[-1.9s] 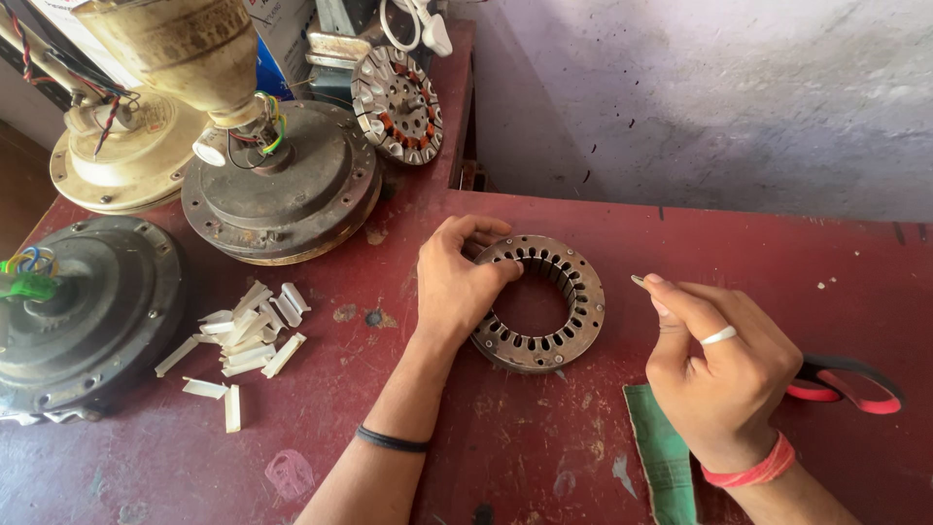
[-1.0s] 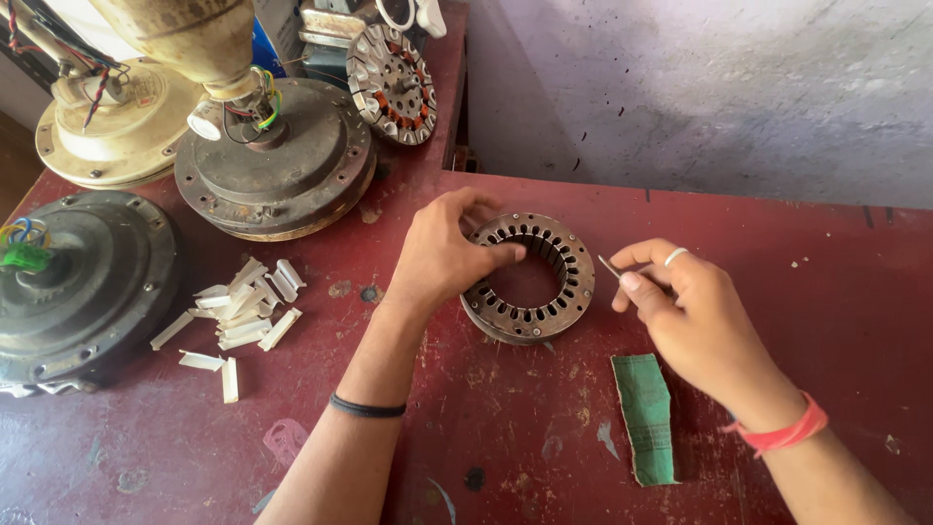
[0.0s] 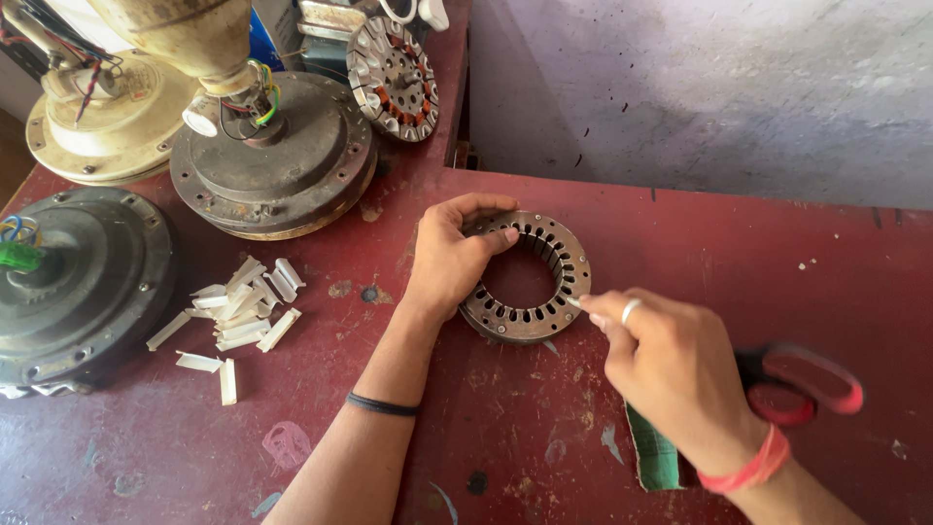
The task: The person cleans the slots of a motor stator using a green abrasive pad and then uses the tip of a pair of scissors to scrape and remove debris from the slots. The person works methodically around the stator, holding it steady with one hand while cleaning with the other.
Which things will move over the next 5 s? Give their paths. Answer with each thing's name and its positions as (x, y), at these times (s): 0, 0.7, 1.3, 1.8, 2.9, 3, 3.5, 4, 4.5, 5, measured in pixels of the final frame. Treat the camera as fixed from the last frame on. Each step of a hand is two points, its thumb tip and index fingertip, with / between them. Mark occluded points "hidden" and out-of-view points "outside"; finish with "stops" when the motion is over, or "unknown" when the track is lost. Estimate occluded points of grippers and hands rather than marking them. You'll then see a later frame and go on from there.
red and black scissors: (744, 367) (746, 348) (743, 355) (738, 391) (731, 370) (732, 361) (729, 362) (729, 325) (734, 338) (726, 359)
left hand: (514, 234)/(516, 205) (503, 229)/(513, 206) (502, 227)/(512, 207) (500, 222)/(512, 204) stops
right hand: (608, 310)/(590, 299) (617, 300)/(591, 287) (612, 302)/(591, 294) (613, 319)/(590, 303) (611, 304)/(586, 292) stops

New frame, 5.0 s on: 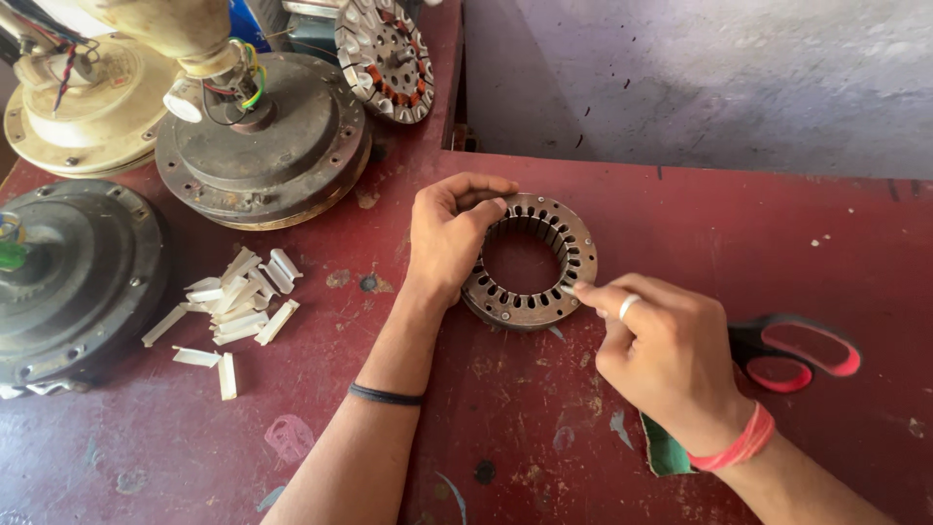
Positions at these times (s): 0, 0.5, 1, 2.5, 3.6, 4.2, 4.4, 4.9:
red and black scissors: (738, 340) (738, 294) (722, 237) (737, 306) (743, 324) (754, 328) (745, 356) (747, 325)
right hand: (627, 292)/(587, 271) (623, 283)/(590, 278) (634, 288)/(597, 290) (614, 286)/(583, 267) (626, 299)/(591, 270) (620, 288)/(593, 276) (629, 296)/(590, 275) (626, 286)/(600, 267)

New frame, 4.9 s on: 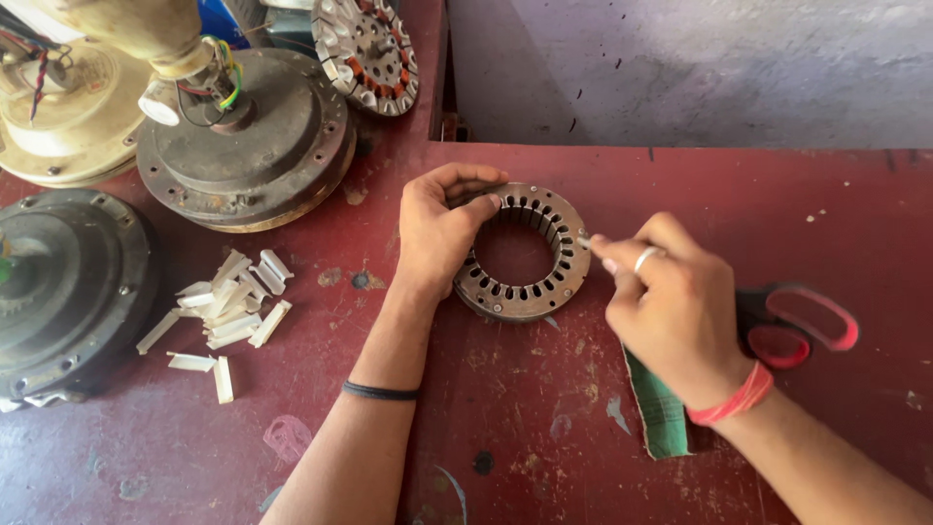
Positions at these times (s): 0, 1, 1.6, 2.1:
red and black scissors: (745, 309) (743, 339) (744, 345) (751, 328)
right hand: (622, 274)/(595, 256) (618, 281)/(583, 264) (621, 312)/(586, 289) (612, 266)/(586, 259)

